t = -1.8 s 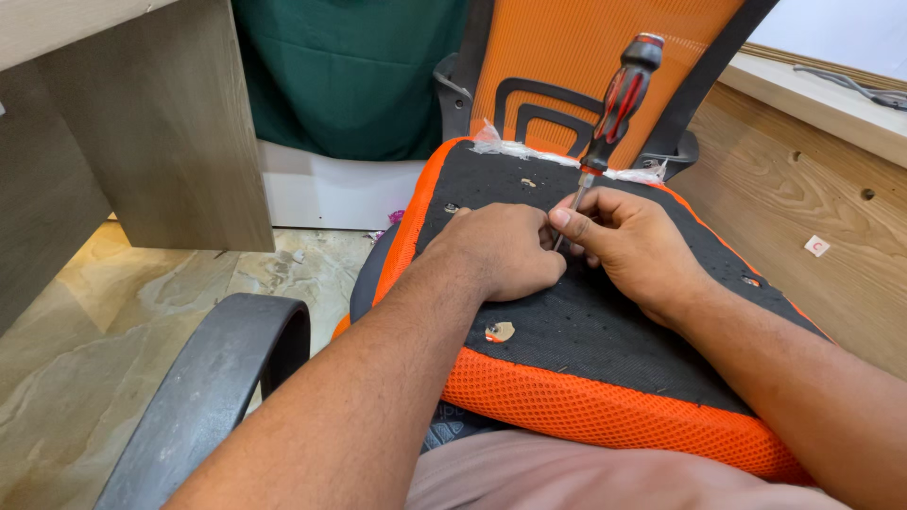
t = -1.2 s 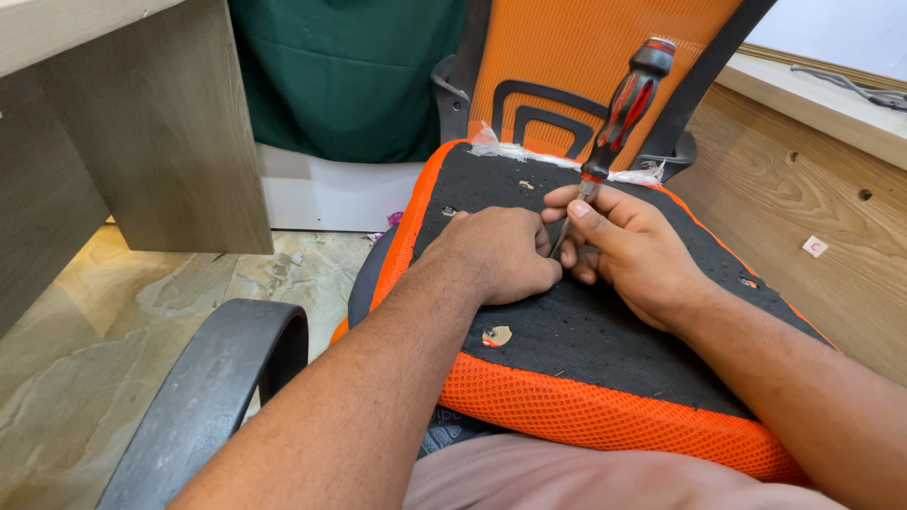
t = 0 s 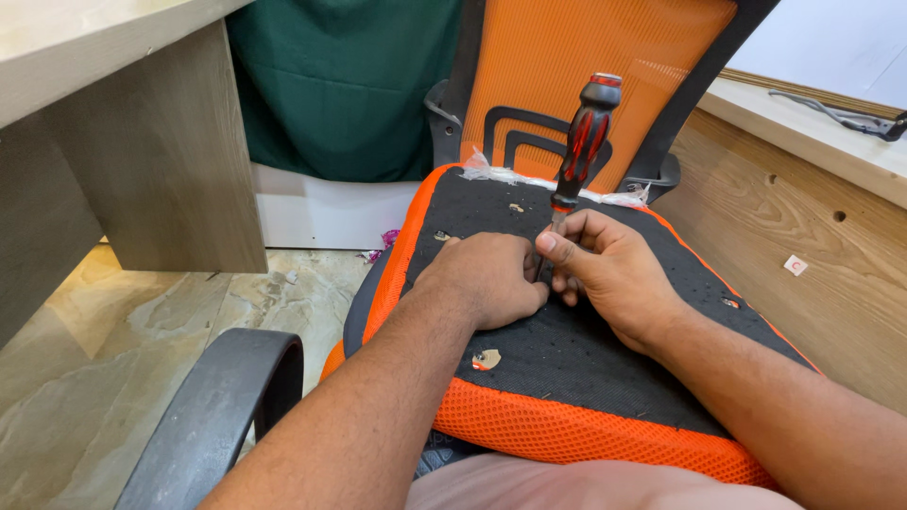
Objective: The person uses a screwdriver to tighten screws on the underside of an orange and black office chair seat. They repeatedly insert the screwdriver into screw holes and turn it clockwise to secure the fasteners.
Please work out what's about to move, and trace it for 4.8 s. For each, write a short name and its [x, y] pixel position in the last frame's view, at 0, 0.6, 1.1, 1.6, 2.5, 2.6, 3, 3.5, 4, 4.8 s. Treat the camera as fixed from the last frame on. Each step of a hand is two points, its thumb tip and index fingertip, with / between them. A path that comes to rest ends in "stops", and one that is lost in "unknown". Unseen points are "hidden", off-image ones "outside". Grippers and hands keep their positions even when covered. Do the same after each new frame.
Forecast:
red and black screwdriver: [577, 163] [573, 166] [573, 160] [590, 161] [597, 163] [600, 165] [608, 173] [610, 169] [586, 160] [608, 166]
right hand: [548, 237]/[546, 244] [544, 239]/[535, 244] [573, 191]/[539, 171] [591, 170]/[563, 166] [579, 187]/[564, 177] [579, 192]/[570, 183] [584, 193]/[563, 184] [579, 195]/[579, 192] [565, 196]/[574, 193] [581, 192]/[567, 195]

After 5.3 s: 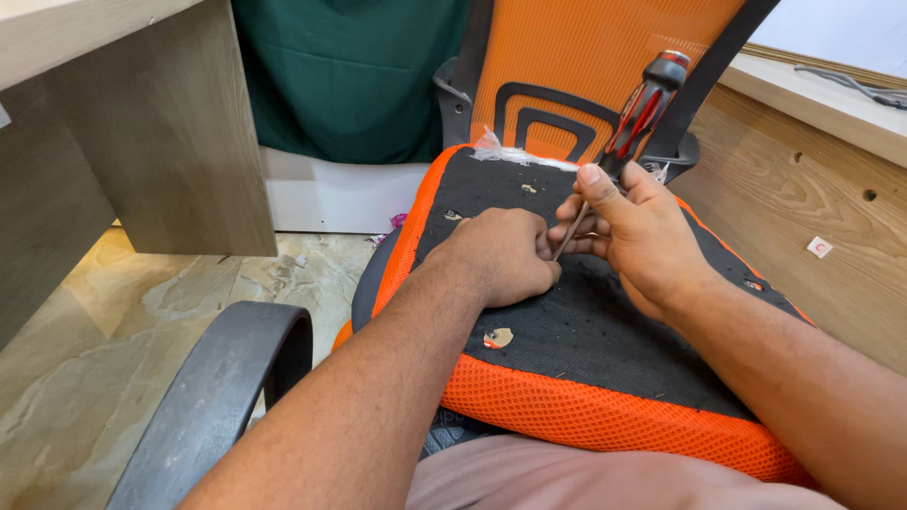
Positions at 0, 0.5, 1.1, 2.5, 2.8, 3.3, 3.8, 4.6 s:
red and black screwdriver: [624, 144] [630, 144] [627, 142] [751, 167] [828, 227] [836, 235] [775, 210] [736, 196]
left hand: [549, 279]/[540, 269] [550, 279]/[542, 270] [550, 282]/[542, 272] [568, 291]/[583, 271] [645, 309]/[641, 274] [695, 326]/[704, 306] [631, 291]/[623, 277] [561, 275]/[553, 271]
right hand: [594, 171]/[582, 193] [617, 165]/[585, 165] [608, 171]/[589, 177] [762, 154]/[741, 178] [831, 221]/[795, 242] [843, 219]/[810, 242] [779, 208]/[751, 227] [746, 203]/[718, 218]

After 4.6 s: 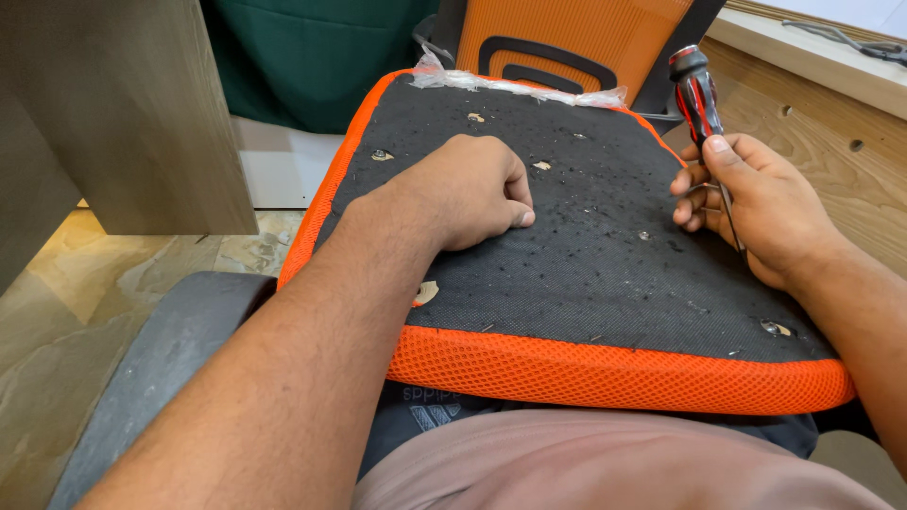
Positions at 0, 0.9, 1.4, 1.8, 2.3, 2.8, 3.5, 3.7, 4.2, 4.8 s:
red and black screwdriver: [706, 135] [755, 100] [716, 80] [740, 88] [748, 94] [743, 92] [730, 92] [734, 93] stops
left hand: [530, 222]/[523, 220] [649, 242]/[635, 235] [643, 230]/[628, 232] [640, 231]/[628, 224] [644, 233]/[633, 226] [647, 234]/[633, 224] [651, 218]/[660, 198] [660, 207]/[662, 204] [668, 225]/[645, 218] [668, 232]/[640, 221]
right hand: [715, 140]/[689, 159] [755, 106]/[715, 118] [734, 76]/[689, 105] [808, 61]/[708, 128] [786, 39]/[717, 119] [727, 57]/[709, 127] [712, 109]/[675, 123] [721, 109]/[673, 126] [719, 114]/[667, 125] [712, 116]/[649, 142]

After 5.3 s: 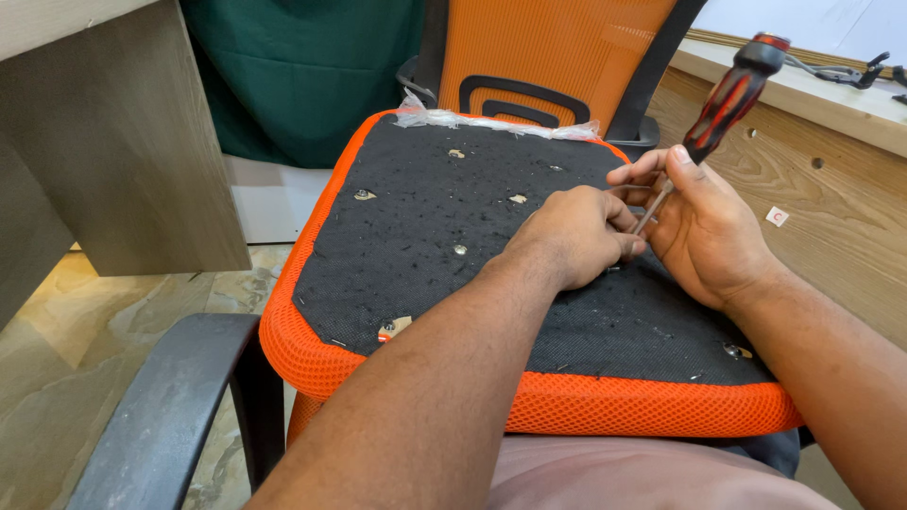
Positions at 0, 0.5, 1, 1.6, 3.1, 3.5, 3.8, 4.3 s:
red and black screwdriver: [711, 127] [702, 126] [704, 126] [705, 129] [640, 123] [648, 123] [677, 122] [686, 123]
left hand: [642, 250]/[633, 244] [644, 252]/[636, 243] [650, 252]/[641, 239] [645, 258]/[625, 250] [642, 249]/[621, 226] [641, 254]/[620, 247] [651, 247]/[649, 238] [653, 243]/[643, 239]
right hand: [685, 146]/[635, 171] [678, 147]/[628, 172] [672, 151]/[621, 176] [654, 159]/[606, 188] [633, 181]/[606, 184] [650, 171]/[614, 184] [682, 148]/[640, 186] [681, 147]/[645, 188]

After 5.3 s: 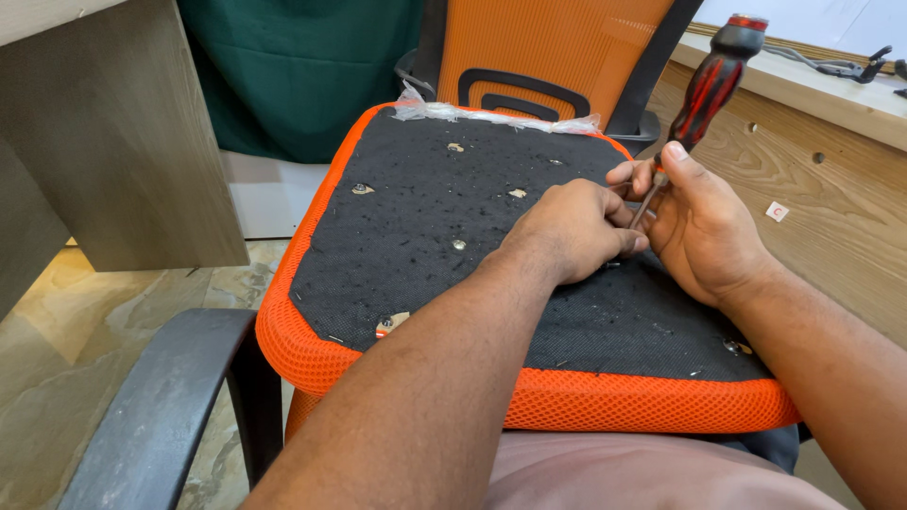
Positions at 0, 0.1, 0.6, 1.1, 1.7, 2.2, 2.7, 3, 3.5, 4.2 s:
red and black screwdriver: [694, 116] [700, 116] [690, 112] [688, 120] [703, 150] [719, 134] [700, 126] [695, 125] [694, 124] [682, 121]
left hand: [645, 248]/[635, 242] [640, 254]/[612, 244] [639, 252]/[612, 239] [645, 255]/[633, 236] [654, 268]/[632, 258] [622, 258]/[611, 256] [626, 257]/[611, 257] [624, 258]/[609, 253] [634, 247]/[625, 241] [637, 242]/[623, 216]
right hand: [682, 145]/[650, 190] [681, 144]/[645, 188] [677, 144]/[644, 188] [678, 152]/[643, 192] [671, 165]/[642, 207] [685, 149]/[665, 184] [663, 157]/[646, 197] [656, 156]/[640, 199] [651, 163]/[630, 191] [625, 171]/[600, 189]

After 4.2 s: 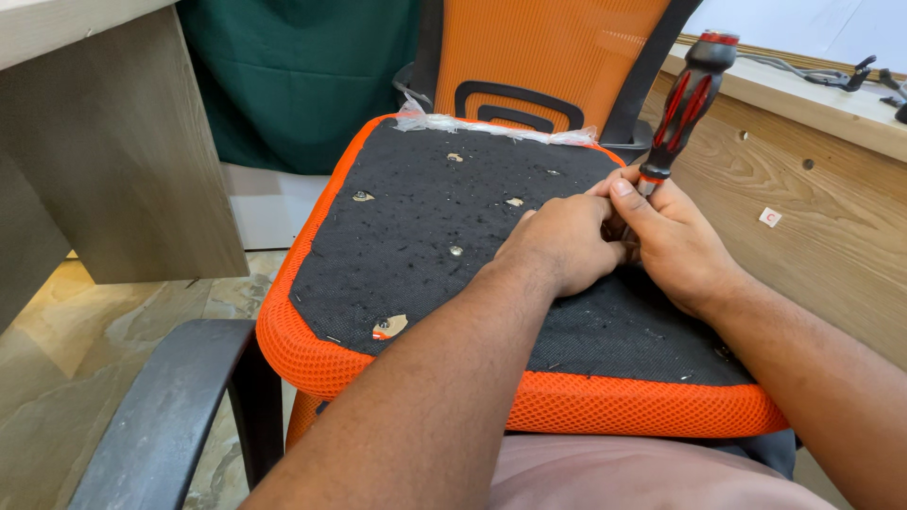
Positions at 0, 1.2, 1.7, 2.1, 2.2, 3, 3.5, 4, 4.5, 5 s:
red and black screwdriver: [673, 133] [670, 129] [675, 131] [676, 125] [671, 124] [684, 132] [681, 127] [708, 146] stops
left hand: [632, 252]/[618, 226] [634, 250]/[618, 230] [631, 249]/[617, 236] [638, 243]/[624, 228] [639, 242]/[631, 223] [636, 253]/[610, 230] [636, 255]/[614, 228] [642, 262]/[624, 247] [650, 248]/[631, 233] [641, 256]/[638, 236]

